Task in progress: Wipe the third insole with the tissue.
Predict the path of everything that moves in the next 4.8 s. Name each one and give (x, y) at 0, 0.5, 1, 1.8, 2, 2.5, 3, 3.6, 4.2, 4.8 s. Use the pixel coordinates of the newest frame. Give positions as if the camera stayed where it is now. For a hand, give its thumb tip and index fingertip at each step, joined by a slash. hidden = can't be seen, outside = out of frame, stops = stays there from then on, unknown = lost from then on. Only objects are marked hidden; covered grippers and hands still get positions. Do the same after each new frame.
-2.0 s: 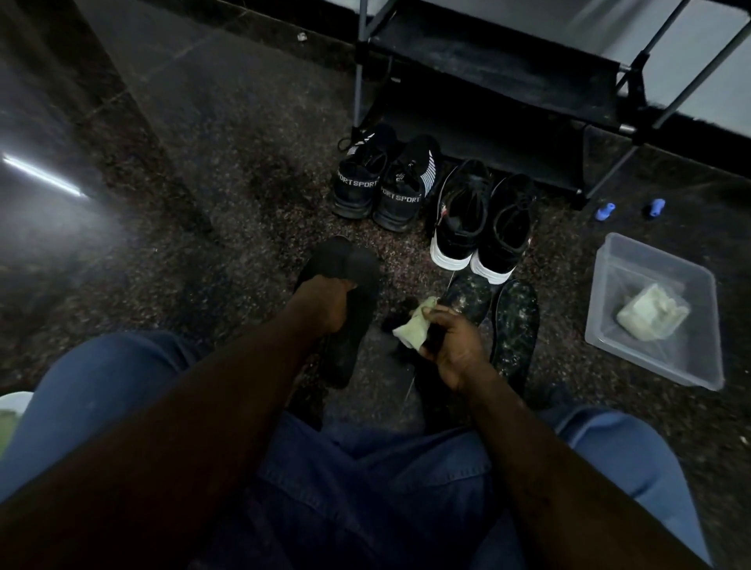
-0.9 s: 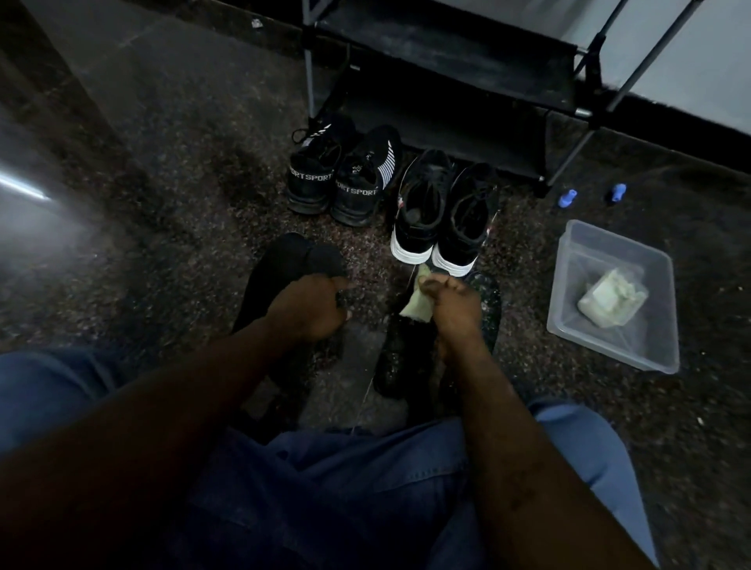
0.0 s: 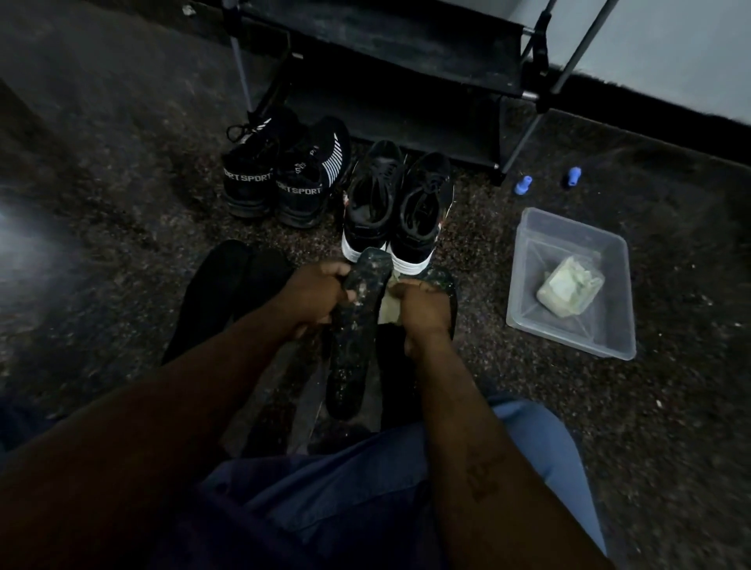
dark speckled insole: (356, 329) (281, 340) (235, 340) (273, 348) (262, 350) (282, 345) (268, 344) (264, 329) (269, 333) (271, 331)
crumpled pale tissue: (391, 303) (309, 281) (228, 238) (253, 207) (223, 244) (263, 222) (225, 232) (204, 249) (211, 247) (207, 228)
left hand: (352, 298)/(357, 284) (251, 200)/(314, 219) (169, 168)/(279, 204) (225, 183)/(288, 211) (209, 184)/(293, 213) (229, 193)/(300, 223) (220, 188)/(292, 215) (201, 184)/(277, 202) (210, 189)/(287, 210) (211, 189)/(283, 208)
right hand: (390, 288)/(390, 285) (300, 265)/(302, 260) (234, 228)/(235, 208) (253, 215)/(259, 210) (215, 235)/(217, 232) (264, 208)/(266, 209) (222, 228)/(230, 223) (205, 267)/(201, 256) (215, 263)/(215, 261) (204, 248)/(203, 241)

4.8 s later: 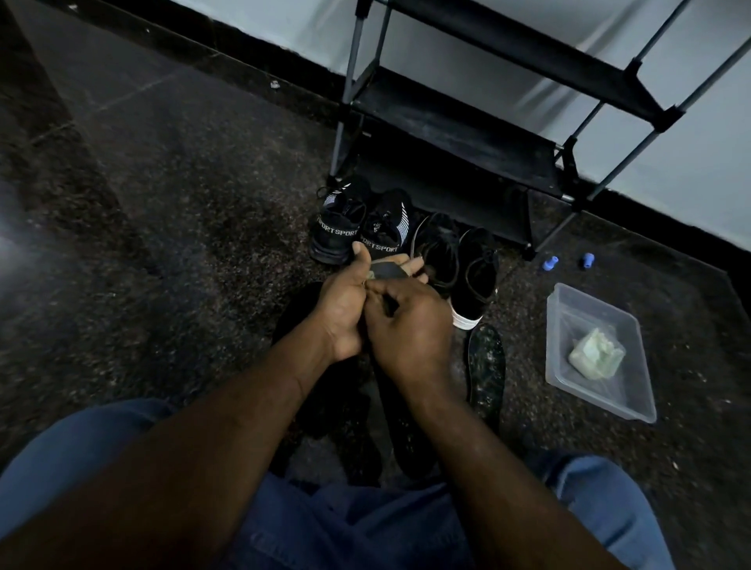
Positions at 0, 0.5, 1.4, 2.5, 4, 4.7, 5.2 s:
crumpled pale tissue: (372, 279) (425, 310) (420, 285) (416, 292) (395, 287) (388, 288) (389, 290)
left hand: (358, 246)/(401, 265) (359, 242)/(404, 264) (399, 260)/(429, 282) (395, 261)/(428, 283) (387, 256)/(421, 280) stops
right hand: (371, 294)/(363, 288) (433, 293)/(430, 286) (431, 282)/(426, 273) (425, 285)/(420, 275) (403, 299)/(398, 289) (397, 306)/(388, 296) (396, 310)/(389, 302)

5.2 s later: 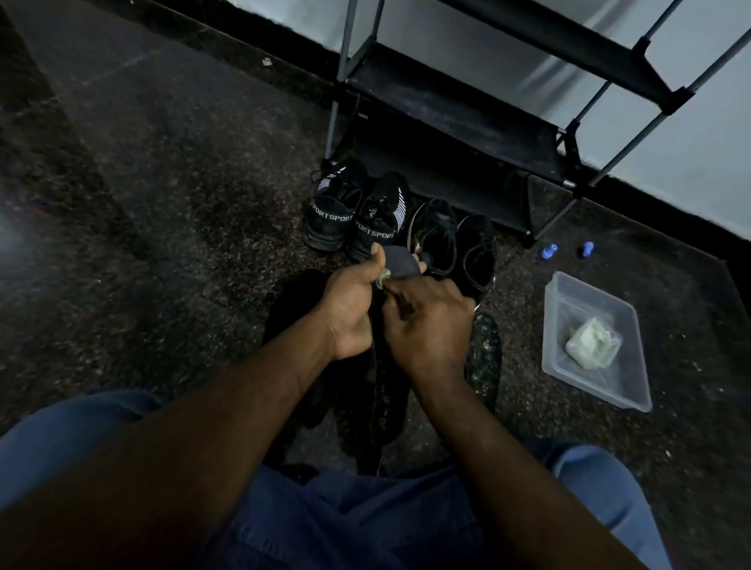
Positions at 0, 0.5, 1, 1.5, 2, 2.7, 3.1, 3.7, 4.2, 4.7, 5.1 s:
dark speckled insole: (390, 347) (398, 345) (404, 347) (400, 336) (389, 339) (392, 328) (392, 330) (392, 341) (410, 334) (405, 327) (408, 323)
crumpled pale tissue: (384, 277) (408, 269) (416, 268) (447, 281) (417, 326) (450, 295) (435, 302) (411, 284) (424, 282) (412, 273) (440, 271)
left hand: (380, 245)/(415, 265) (384, 247)/(415, 266) (385, 248)/(423, 267) (380, 241)/(418, 258) (381, 240)/(419, 258) (398, 253)/(421, 274) (399, 248)/(425, 279) (409, 267)/(426, 284) (409, 267)/(430, 276) (405, 263)/(429, 271) (402, 263)/(424, 271)
right hand: (391, 298)/(384, 290) (416, 285)/(410, 277) (424, 282)/(419, 271) (460, 265)/(456, 254) (417, 314)/(416, 305) (468, 285)/(460, 273) (447, 289)/(452, 289) (423, 277)/(418, 275) (440, 275)/(435, 262) (422, 267)/(418, 264) (456, 263)/(451, 253)

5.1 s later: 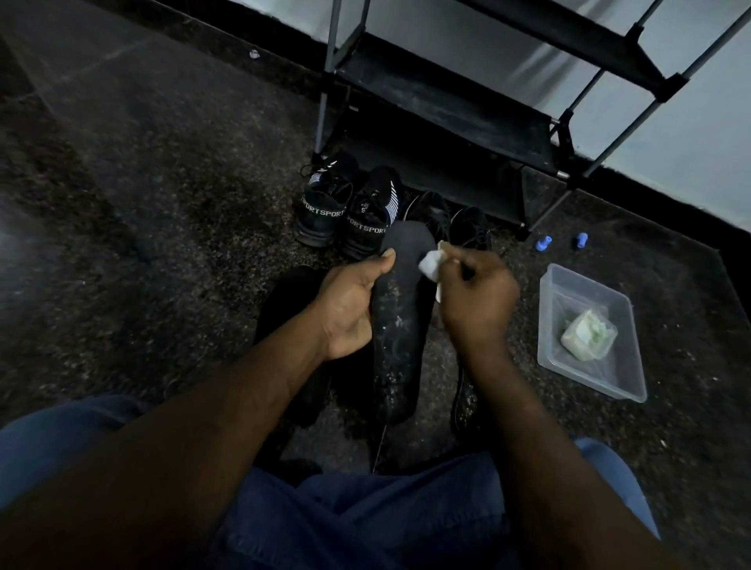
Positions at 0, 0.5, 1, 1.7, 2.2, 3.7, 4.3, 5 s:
dark speckled insole: (401, 320) (397, 310) (389, 328) (383, 336) (388, 333) (385, 321) (387, 333) (385, 331)
crumpled pale tissue: (433, 266) (456, 292) (419, 304) (413, 259) (405, 263) (419, 282) (435, 269) (406, 262)
left hand: (394, 259)/(416, 265) (389, 251)/(412, 261) (404, 277)/(418, 267) (392, 312)/(426, 270) (392, 320)/(429, 263) (383, 311)/(416, 254) (388, 324)/(426, 279) (385, 320)/(424, 258)
right hand: (449, 257)/(443, 247) (461, 288)/(453, 272) (434, 301)/(429, 287) (419, 267)/(416, 246) (416, 279)/(412, 258) (430, 318)/(417, 269) (448, 307)/(434, 263) (420, 300)/(399, 257)

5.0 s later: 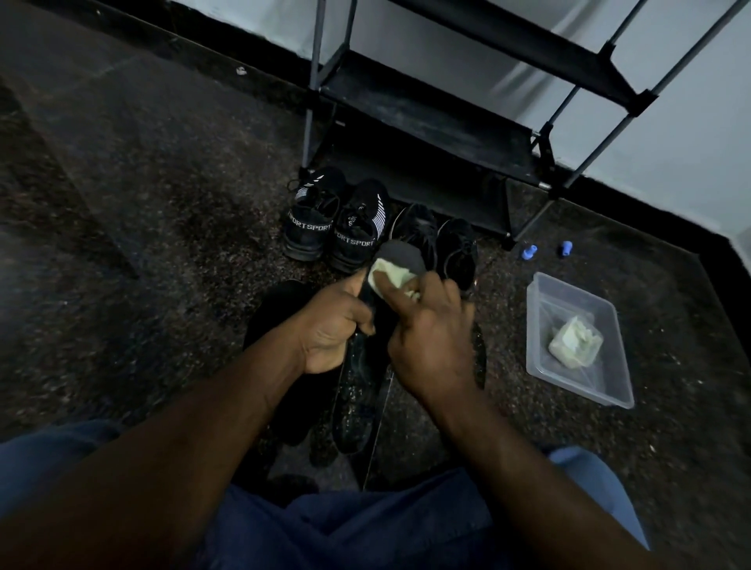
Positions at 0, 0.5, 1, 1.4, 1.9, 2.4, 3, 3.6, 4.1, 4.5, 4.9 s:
dark speckled insole: (371, 346) (367, 350) (371, 327) (382, 322) (383, 323) (375, 305) (366, 310) (374, 303) stops
crumpled pale tissue: (391, 277) (384, 277) (422, 319) (420, 319) (408, 277) (394, 289) (369, 288) (374, 277) (382, 277) (372, 281) (368, 285)
left hand: (371, 335)/(409, 272) (368, 338)/(408, 289) (365, 318)/(389, 266) (380, 323)/(405, 284) (382, 316)/(412, 282) (352, 242)/(402, 266) (370, 246)/(404, 277) (341, 239)/(403, 271) (338, 243)/(395, 268) stops
right hand: (405, 314)/(384, 272) (390, 318)/(376, 272) (430, 329)/(430, 290) (406, 314)/(401, 320) (416, 286)/(407, 264) (398, 333)/(391, 284) (367, 323)/(346, 279) (385, 326)/(369, 272) (395, 324)/(378, 273) (387, 329)/(367, 276) (384, 334)/(362, 280)

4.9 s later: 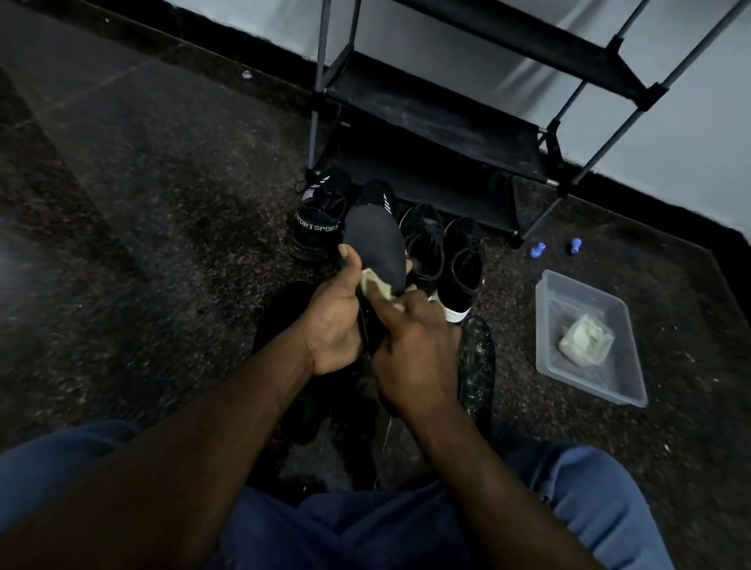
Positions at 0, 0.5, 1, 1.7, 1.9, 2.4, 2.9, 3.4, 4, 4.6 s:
dark speckled insole: (380, 306) (383, 314) (375, 305) (374, 303) (372, 307) (373, 297) (378, 304) (387, 297) (390, 307) (380, 290)
crumpled pale tissue: (377, 284) (382, 274) (364, 291) (364, 322) (368, 287) (432, 305) (412, 309) (423, 304) (445, 292) (385, 322)
left hand: (348, 246)/(403, 272) (365, 241)/(401, 285) (339, 242)/(401, 265) (339, 245)/(398, 267) (344, 246)/(418, 276) (348, 237)/(398, 255) (358, 238)/(416, 270) (381, 259)/(414, 273) (389, 263)/(406, 271) (360, 253)/(403, 271)
right hand: (393, 334)/(371, 280) (393, 323)/(373, 267) (366, 340)/(357, 283) (370, 375)/(357, 316) (371, 333)/(359, 274) (438, 313)/(427, 271) (402, 313)/(412, 278) (424, 305)/(426, 286) (439, 295)/(439, 258) (379, 344)/(364, 328)

